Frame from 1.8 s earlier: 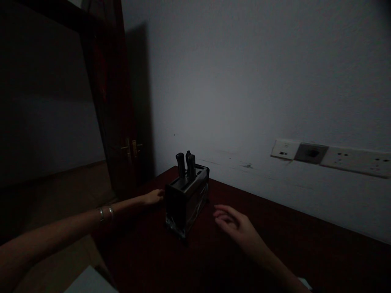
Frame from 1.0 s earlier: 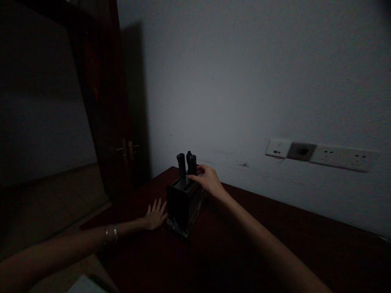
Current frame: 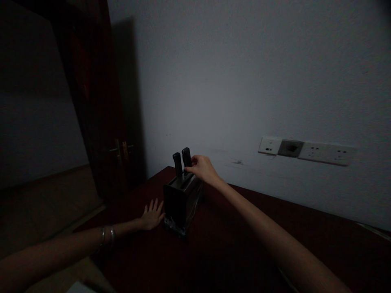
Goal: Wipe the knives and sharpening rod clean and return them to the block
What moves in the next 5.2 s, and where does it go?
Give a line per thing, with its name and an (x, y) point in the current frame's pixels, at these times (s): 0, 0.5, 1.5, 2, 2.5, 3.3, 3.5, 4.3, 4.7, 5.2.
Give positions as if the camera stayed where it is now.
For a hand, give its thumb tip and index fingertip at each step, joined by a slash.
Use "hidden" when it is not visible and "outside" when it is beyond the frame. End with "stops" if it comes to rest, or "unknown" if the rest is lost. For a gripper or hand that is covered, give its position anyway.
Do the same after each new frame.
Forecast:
steel cleaver with black handle: (187, 163) (185, 164) (192, 135) (254, 144) (283, 182) (279, 208) (277, 208) (269, 196) (272, 212) (258, 215)
right hand: (186, 168)/(189, 165) (183, 152)/(187, 150) (193, 113)/(200, 108) (256, 123)/(261, 120) (289, 173)/(288, 166) (293, 246)/(275, 233) (288, 248)/(271, 235) (329, 270)/(311, 250) (314, 274)/(323, 283) (310, 283)/(306, 274)

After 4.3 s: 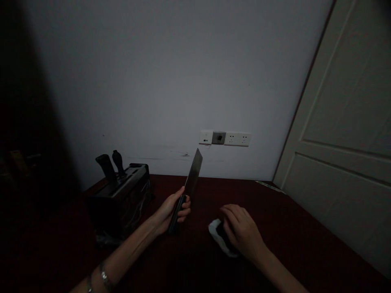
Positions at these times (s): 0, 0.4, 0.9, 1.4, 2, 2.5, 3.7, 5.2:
steel cleaver with black handle: (191, 181) (195, 193) (189, 199) (192, 201) (193, 205) (193, 208) (195, 210) (196, 206)
black and white wiping cloth: (222, 238) (224, 237) (224, 237) (233, 194) (201, 174) (198, 182) (199, 181) (210, 175)
left hand: (185, 188)/(188, 202) (186, 198)/(188, 212) (180, 206)/(181, 220) (182, 207)/(181, 224) (184, 209)/(183, 227) (184, 210)/(184, 229) stops
right hand: (228, 221)/(219, 212) (227, 227)/(233, 231) (226, 235)/(226, 230) (232, 186)/(233, 186) (197, 187)/(187, 177) (198, 190)/(188, 179) (196, 193)/(187, 182) (203, 183)/(198, 176)

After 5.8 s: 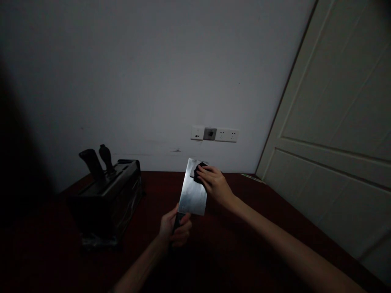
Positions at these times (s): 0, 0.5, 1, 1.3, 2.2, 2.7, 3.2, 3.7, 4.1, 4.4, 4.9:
steel cleaver with black handle: (192, 199) (189, 197) (188, 197) (188, 193) (185, 197) (182, 194) (184, 194) (189, 200) (189, 200) (190, 200) (192, 201)
black and white wiping cloth: (201, 173) (200, 169) (192, 174) (182, 194) (188, 187) (189, 199) (189, 200) (189, 191) (186, 196) (189, 182) (193, 166)
left hand: (181, 204)/(181, 223) (179, 203)/(179, 221) (180, 203)/(179, 220) (179, 204)/(179, 219) (178, 203)/(177, 218) (176, 201)/(176, 217) (178, 202)/(177, 218) (180, 204)/(179, 220) (181, 205)/(180, 221) stops
right hand: (199, 180)/(194, 173) (198, 176)/(193, 170) (190, 180)/(185, 175) (182, 198)/(176, 194) (187, 193)/(180, 188) (191, 203)/(184, 198) (192, 204)/(184, 199) (190, 197)/(183, 196) (190, 200)/(183, 200) (191, 189)/(184, 188) (192, 172)/(187, 171)

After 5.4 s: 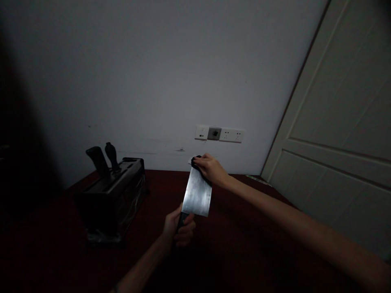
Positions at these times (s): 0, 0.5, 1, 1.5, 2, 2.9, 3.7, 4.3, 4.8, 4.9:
steel cleaver with black handle: (195, 200) (196, 200) (192, 197) (191, 196) (192, 198) (194, 200) (193, 198) (188, 194) (194, 191) (194, 191)
black and white wiping cloth: (198, 164) (203, 165) (200, 178) (200, 185) (197, 187) (193, 171) (192, 193) (195, 198) (189, 203) (188, 204)
right hand: (195, 167)/(191, 166) (200, 169)/(195, 167) (201, 186)/(194, 182) (202, 191)/(195, 186) (197, 195)/(189, 191) (194, 173)/(188, 171) (195, 196)/(186, 191) (199, 203)/(189, 201) (193, 213)/(183, 211) (193, 213)/(183, 212)

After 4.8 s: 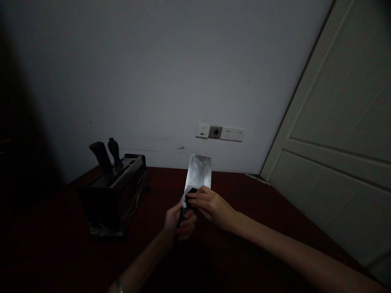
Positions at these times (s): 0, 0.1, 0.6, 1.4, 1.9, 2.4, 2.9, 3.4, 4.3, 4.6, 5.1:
steel cleaver with black handle: (195, 187) (195, 187) (199, 191) (196, 192) (192, 190) (193, 190) (188, 187) (188, 187) (189, 187) (186, 186) (190, 188)
black and white wiping cloth: (191, 199) (189, 199) (190, 189) (196, 155) (203, 155) (211, 160) (204, 187) (200, 196) (195, 198) (201, 192) (199, 194)
right hand: (194, 208)/(185, 206) (194, 208)/(185, 207) (192, 197)/(184, 194) (195, 158)/(189, 155) (202, 155)/(197, 152) (212, 165)/(205, 159) (208, 197)/(199, 191) (206, 206)/(196, 202) (197, 202)/(196, 205) (203, 198)/(200, 200) (201, 200)/(200, 203)

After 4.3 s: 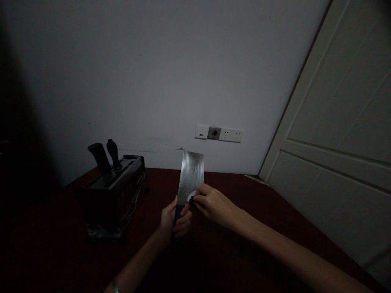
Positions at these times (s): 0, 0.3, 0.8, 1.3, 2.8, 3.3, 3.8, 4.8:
steel cleaver with black handle: (188, 189) (186, 188) (190, 189) (189, 188) (189, 188) (193, 188) (198, 188) (206, 183)
black and white wiping cloth: (194, 199) (200, 193) (198, 195) (215, 211) (221, 225) (221, 225) (221, 225) (206, 189)
left hand: (180, 196)/(182, 215) (179, 196)/(180, 213) (180, 196)/(182, 216) (180, 194)/(186, 210) (201, 214)/(200, 207) (204, 215)/(204, 210) (205, 215)/(206, 205) unknown
right hand: (196, 203)/(195, 207) (202, 199)/(200, 202) (201, 201)/(199, 204) (218, 210)/(215, 214) unknown

